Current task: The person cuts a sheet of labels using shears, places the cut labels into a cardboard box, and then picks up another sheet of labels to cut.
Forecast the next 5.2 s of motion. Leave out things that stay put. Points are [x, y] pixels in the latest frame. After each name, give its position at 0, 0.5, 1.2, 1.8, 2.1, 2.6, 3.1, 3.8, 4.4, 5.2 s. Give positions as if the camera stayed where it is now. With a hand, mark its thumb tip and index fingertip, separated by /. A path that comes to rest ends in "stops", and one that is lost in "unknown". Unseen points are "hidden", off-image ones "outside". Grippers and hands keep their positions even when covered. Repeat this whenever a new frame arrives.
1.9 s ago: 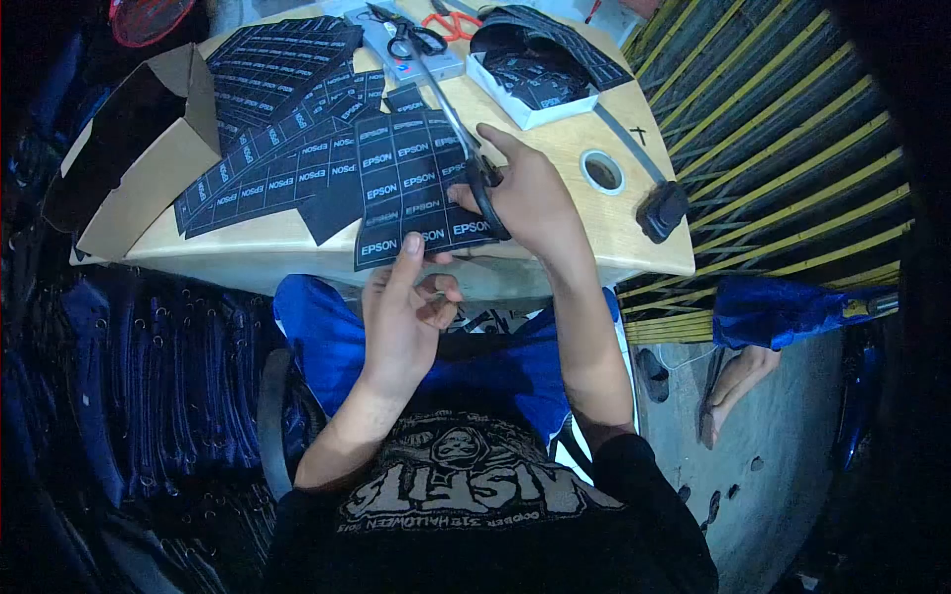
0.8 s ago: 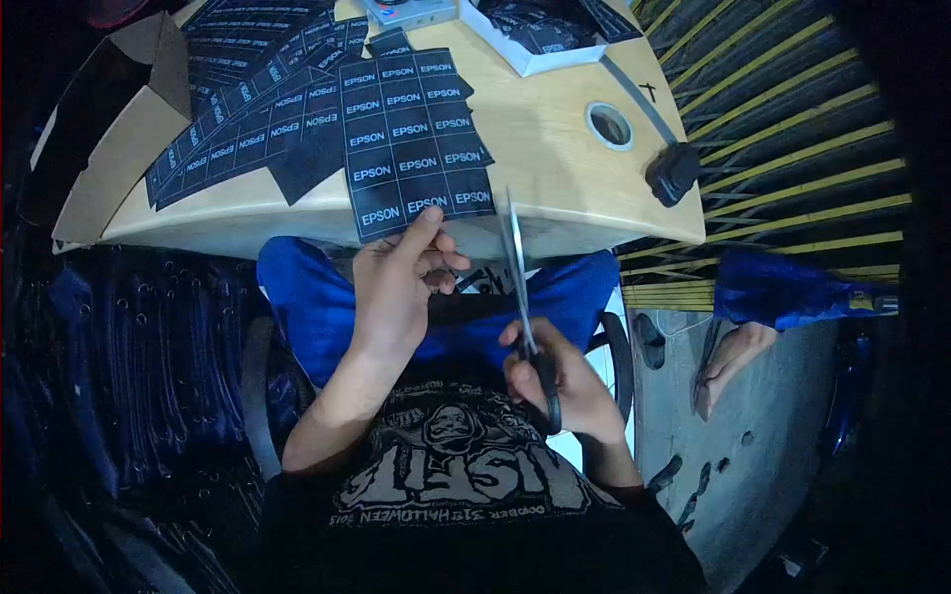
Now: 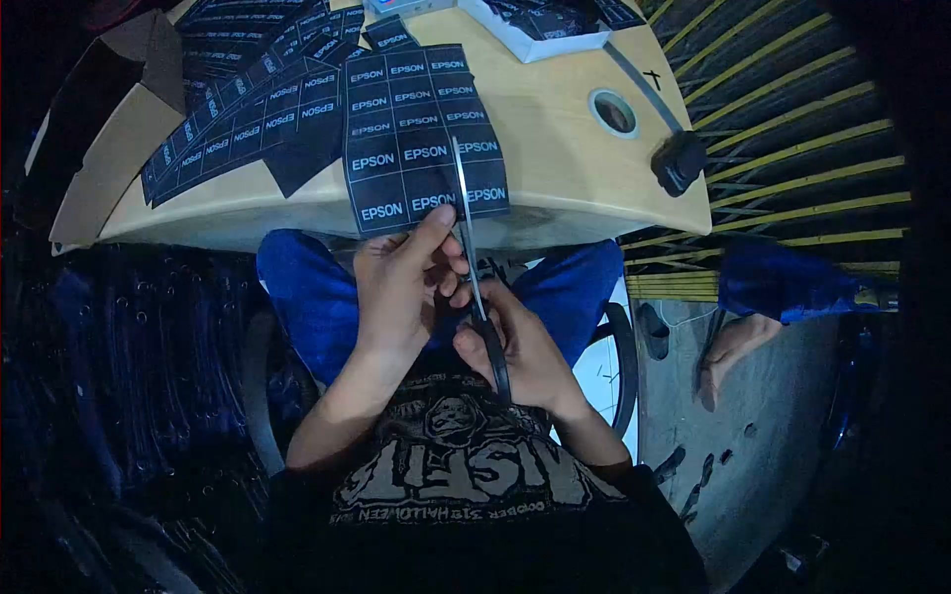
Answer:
black EPSON label sheet: [421, 140] [420, 141] [414, 144] [420, 144] [419, 146] [423, 150] [417, 152] [427, 158] [419, 163] [414, 176]
left hand: [445, 214]/[452, 237] [440, 216]/[446, 233] [438, 211]/[440, 250] [441, 219]/[447, 241] [441, 221]/[447, 242] [441, 226]/[443, 246] [438, 230]/[437, 254] [445, 240]/[447, 256] [444, 246]/[446, 259] [438, 262]/[437, 266]
right hand: [449, 341]/[464, 301] [446, 336]/[461, 295] [447, 335]/[458, 292] [446, 339]/[459, 290] [443, 337]/[457, 291] [443, 332]/[459, 289] [434, 331]/[451, 290] [437, 329]/[453, 292] [436, 325]/[453, 288] [432, 328]/[445, 293]

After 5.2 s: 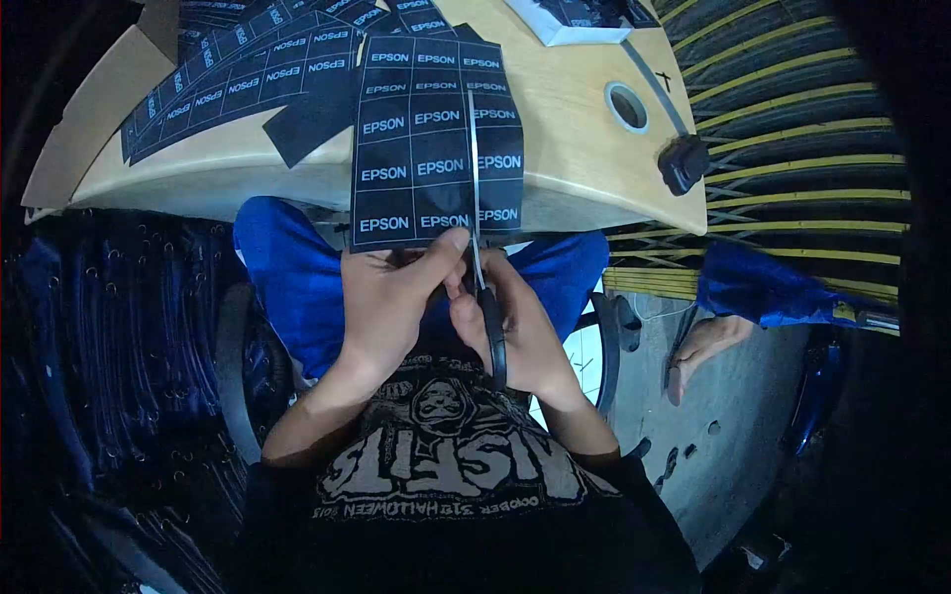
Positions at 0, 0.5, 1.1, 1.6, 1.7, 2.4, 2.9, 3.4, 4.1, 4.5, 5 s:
black-handled shears: [478, 258] [476, 255] [473, 252] [473, 253] [473, 253] [474, 251] [471, 252] [487, 294] [490, 261] [481, 252] [491, 242]
black EPSON label sheet: [438, 143] [434, 142] [428, 143] [430, 148] [428, 149] [428, 154] [422, 160] [426, 148] [448, 165] [438, 165] [438, 159]
left hand: [455, 237]/[454, 241] [455, 242]/[454, 236] [453, 242]/[449, 230] [447, 247]/[447, 236] [449, 247]/[446, 232] [449, 256]/[444, 231] [450, 255]/[438, 225] [442, 254]/[442, 247] [466, 276]/[464, 266] [458, 281]/[453, 259] [412, 285]/[428, 251]
right hand: [444, 308]/[454, 272] [443, 302]/[451, 271] [445, 292]/[447, 269] [445, 302]/[448, 267] [444, 301]/[448, 268] [440, 298]/[450, 268] [439, 295]/[445, 269] [492, 350]/[458, 322] [460, 306]/[459, 267] [449, 302]/[454, 262] [462, 291]/[452, 251]

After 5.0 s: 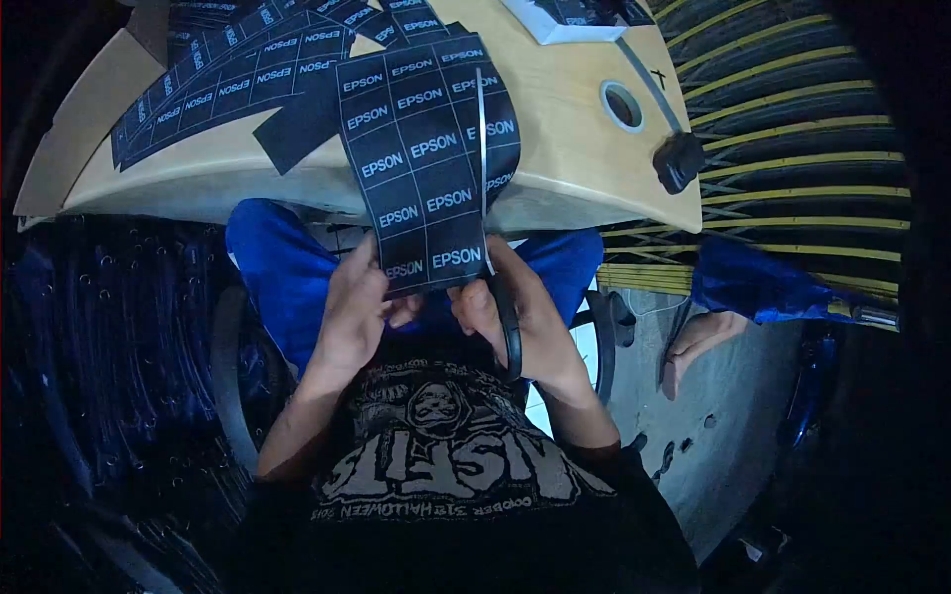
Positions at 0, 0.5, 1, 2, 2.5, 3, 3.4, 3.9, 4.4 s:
black-handled shears: [486, 245] [464, 266] [453, 263] [455, 255] [453, 251] [448, 244] [445, 238] [442, 234] [442, 228]
black EPSON label sheet: [431, 160] [417, 174] [402, 176] [400, 184] [399, 184] [394, 188] [391, 190] [390, 193] [391, 198]
left hand: [407, 289]/[422, 254] [418, 202]/[407, 175] [410, 204]/[391, 176] [414, 216]/[393, 184] [415, 219]/[392, 189] [410, 226]/[388, 192] [411, 233]/[384, 197] [411, 240]/[386, 200] [416, 246]/[388, 202]
right hand: [456, 296]/[446, 254] [437, 316]/[441, 277] [426, 314]/[432, 269] [423, 301]/[426, 257] [420, 297]/[426, 252] [413, 292]/[419, 245] [411, 288]/[417, 242] [408, 283]/[419, 231] [407, 278]/[416, 234]

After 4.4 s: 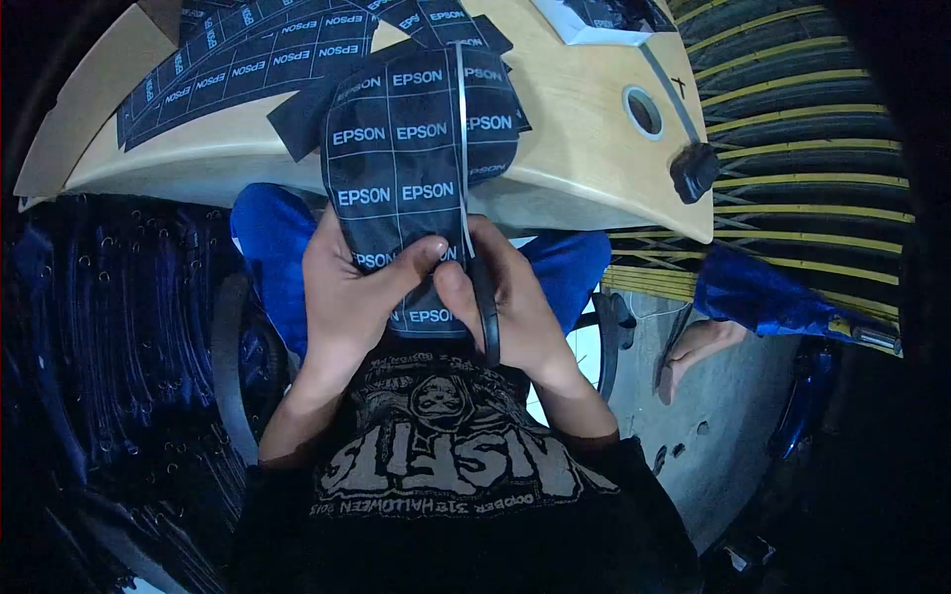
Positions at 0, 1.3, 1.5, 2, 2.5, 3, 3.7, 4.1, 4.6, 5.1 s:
black-handled shears: [465, 227] [468, 216] [464, 214] [463, 207] [464, 203] [473, 197] [463, 222] [457, 220] stops
black EPSON label sheet: [413, 193] [409, 199] [405, 199] [405, 206] [403, 209] [414, 201] [397, 206] [387, 207] stops
left hand: [437, 244]/[410, 197] [429, 255]/[403, 202] [425, 251]/[396, 201] [430, 259]/[399, 211] [431, 266]/[392, 210] [343, 230]/[378, 189] [397, 179]/[391, 157] [384, 176]/[374, 152] [384, 183]/[375, 162] [384, 191]/[371, 167]
right hand: [428, 277]/[436, 231] [438, 265]/[433, 219] [426, 264]/[431, 215] [425, 255]/[432, 213] [426, 246]/[432, 207] [437, 244]/[441, 206] [435, 281]/[433, 226] [428, 281]/[430, 232] [420, 276]/[420, 231] [424, 270]/[424, 218]

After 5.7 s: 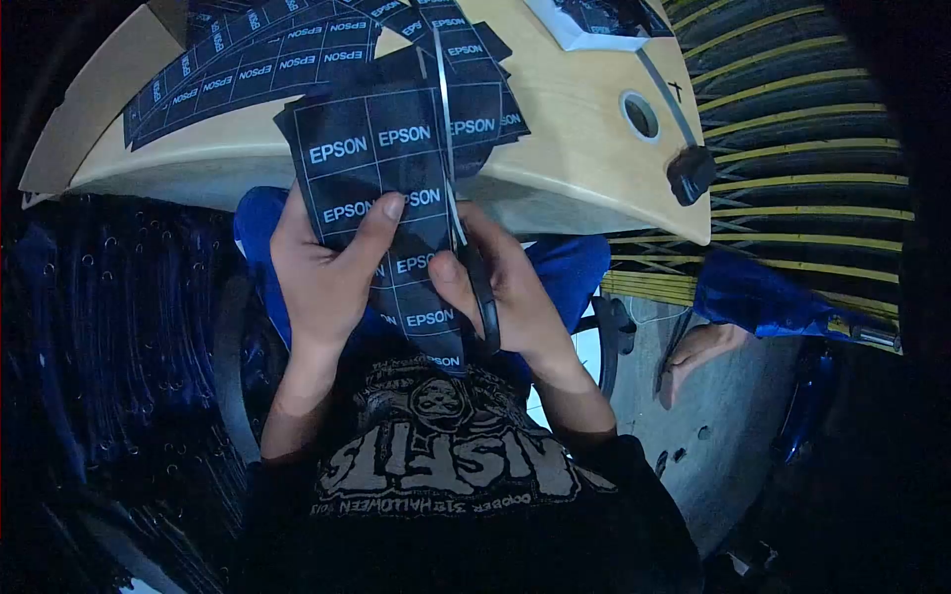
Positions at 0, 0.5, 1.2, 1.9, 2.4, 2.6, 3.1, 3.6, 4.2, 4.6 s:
black-handled shears: [455, 215] [459, 207] [461, 199] [465, 180] [471, 68] [475, 27] outside outside outside outside
black EPSON label sheet: [389, 217] [396, 220] [397, 220] [397, 219] [379, 133] [380, 86] [376, 10] [373, 10] [365, 9] [354, 3]
left hand: [390, 199]/[372, 174] [398, 200]/[383, 173] [402, 206]/[384, 170] [403, 199]/[387, 160] [394, 88]/[375, 50] [396, 39]/[379, 9] outside outside outside outside
right hand: [424, 269]/[425, 216] [423, 257]/[429, 207] [428, 244]/[430, 206] [434, 226]/[432, 196] [440, 94]/[424, 104] [436, 51]/[426, 73] outside/[415, 4] outside outside outside

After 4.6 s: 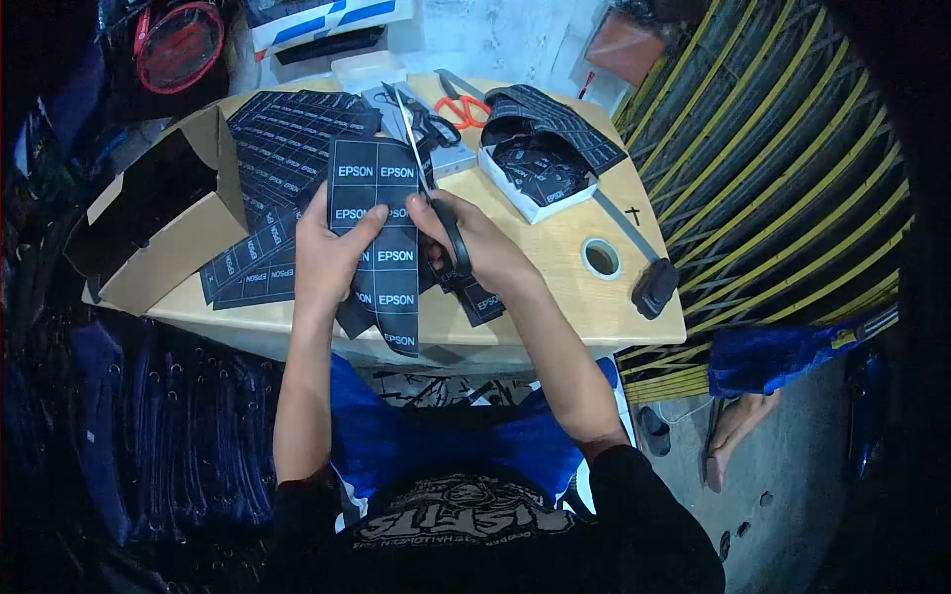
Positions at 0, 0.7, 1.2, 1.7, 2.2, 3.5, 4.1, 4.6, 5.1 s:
black-handled shears: [425, 181] [418, 181] [420, 177] [423, 176] [515, 193] [491, 327] [485, 447] [458, 431] [459, 422]
black EPSON label sheet: [376, 242] [369, 243] [369, 251] [368, 255] [340, 245] [414, 307] stops
narrow EPSON label strip: [440, 215] [435, 211] [438, 210] [450, 234] stops
left hand: [384, 208]/[372, 183] [377, 210]/[362, 185] [375, 217]/[360, 190] [377, 223]/[361, 196] [332, 219]/[321, 197] [414, 366]/[421, 382] [419, 372]/[422, 381] [421, 381]/[423, 385] [428, 379]/[431, 382]
right hand: [411, 195]/[410, 224] [406, 199]/[407, 223] [412, 191]/[410, 227] [414, 191]/[416, 224] [485, 207]/[476, 203] [459, 356]/[473, 332] [476, 494]/[478, 463] [442, 469]/[448, 443] [443, 459]/[449, 433]

